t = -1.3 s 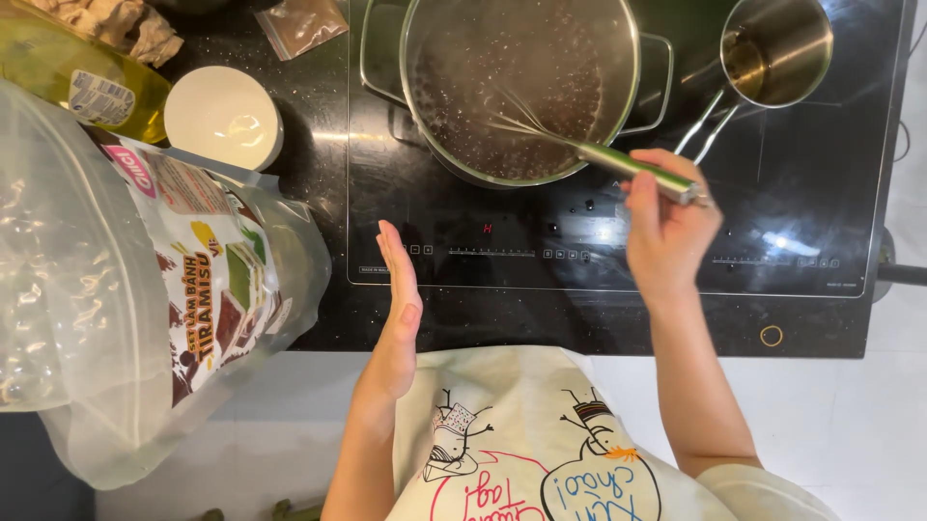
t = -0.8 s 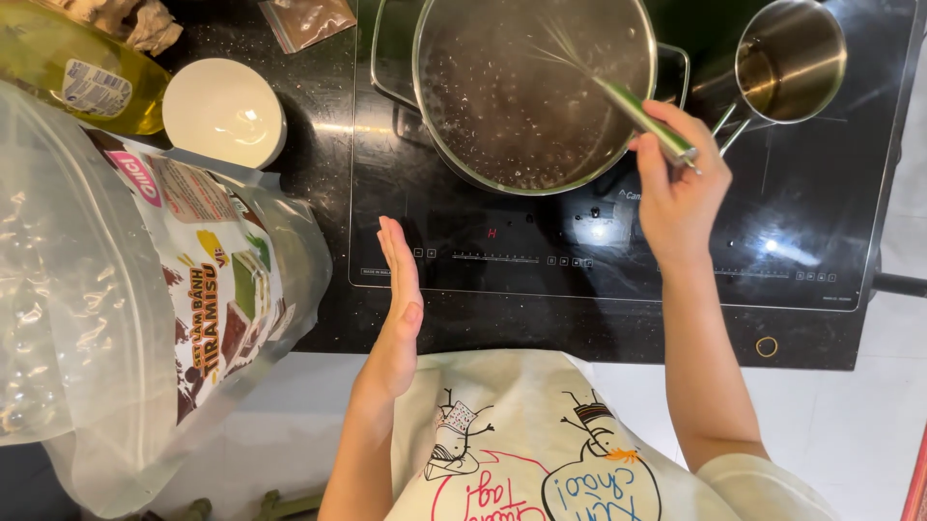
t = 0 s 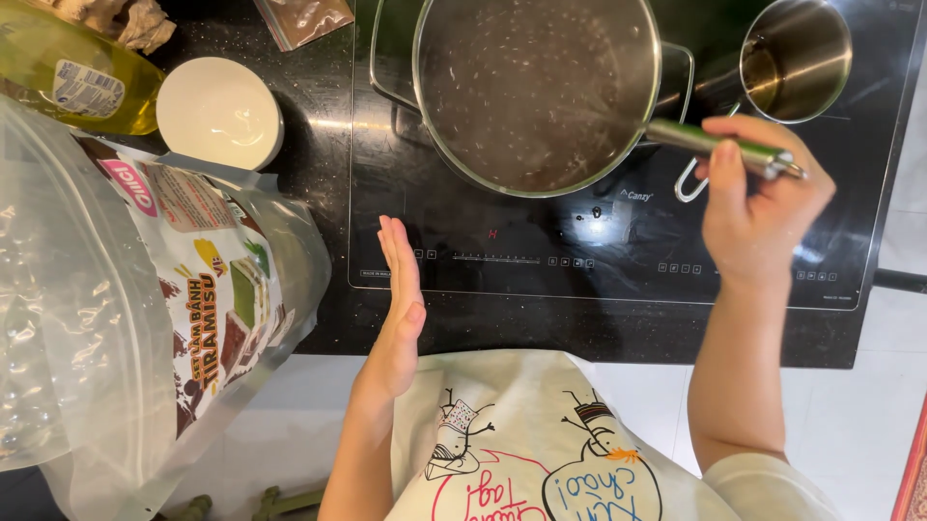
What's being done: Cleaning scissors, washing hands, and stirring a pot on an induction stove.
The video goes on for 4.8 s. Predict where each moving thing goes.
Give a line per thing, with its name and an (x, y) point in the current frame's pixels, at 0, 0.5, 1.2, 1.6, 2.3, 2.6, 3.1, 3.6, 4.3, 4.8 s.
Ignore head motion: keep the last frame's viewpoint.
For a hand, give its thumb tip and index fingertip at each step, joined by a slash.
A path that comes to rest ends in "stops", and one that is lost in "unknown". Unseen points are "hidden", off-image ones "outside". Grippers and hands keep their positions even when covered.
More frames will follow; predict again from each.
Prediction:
steel whisk: (678, 135) (597, 169) (582, 145) (713, 141) (696, 166) (610, 160) (636, 86) (681, 137) (671, 141) (675, 162)
left hand: (414, 306)/(398, 221) (422, 294)/(411, 225) (445, 289)/(446, 257) (446, 290)/(447, 258) (448, 292)/(449, 258) (447, 293)/(447, 257) (445, 294)/(445, 258) (453, 294)/(450, 256) (455, 295)/(452, 257) (459, 299)/(452, 258)
right hand: (716, 140)/(707, 134) (646, 183)/(633, 159) (622, 176)/(614, 149) (773, 163)/(753, 147) (728, 167)/(720, 161) (651, 158)/(640, 147) (646, 108)/(651, 92) (793, 129)/(750, 140) (727, 162)/(716, 154) (731, 182)/(717, 175)

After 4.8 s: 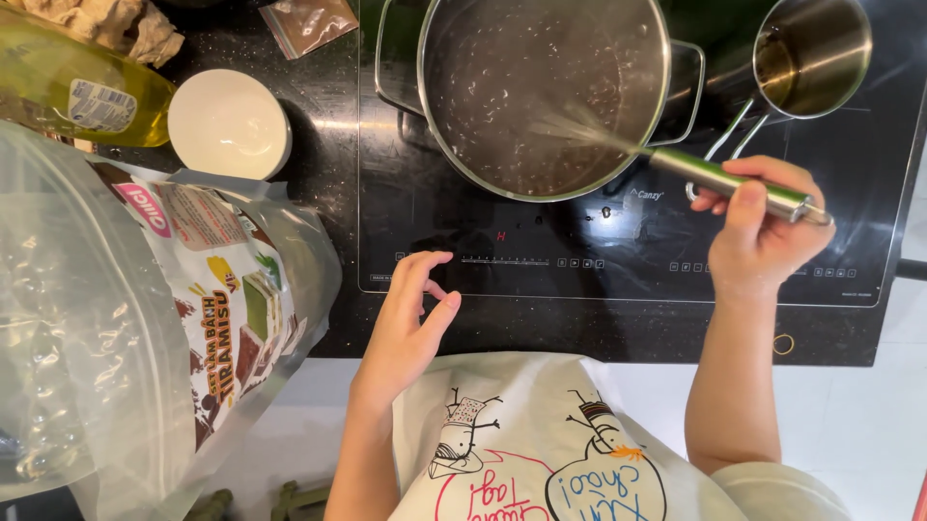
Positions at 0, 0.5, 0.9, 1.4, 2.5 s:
steel whisk: (675, 162) (667, 187) (634, 169) (625, 146) (522, 158)
left hand: (457, 301)/(450, 259) (461, 301)/(452, 259) (462, 302)/(452, 258) (458, 301)/(449, 259) (424, 323)/(391, 229)
right hand: (733, 180)/(719, 173) (737, 216)/(722, 204) (652, 210)/(662, 197) (622, 200)/(631, 185) (629, 320)/(668, 232)

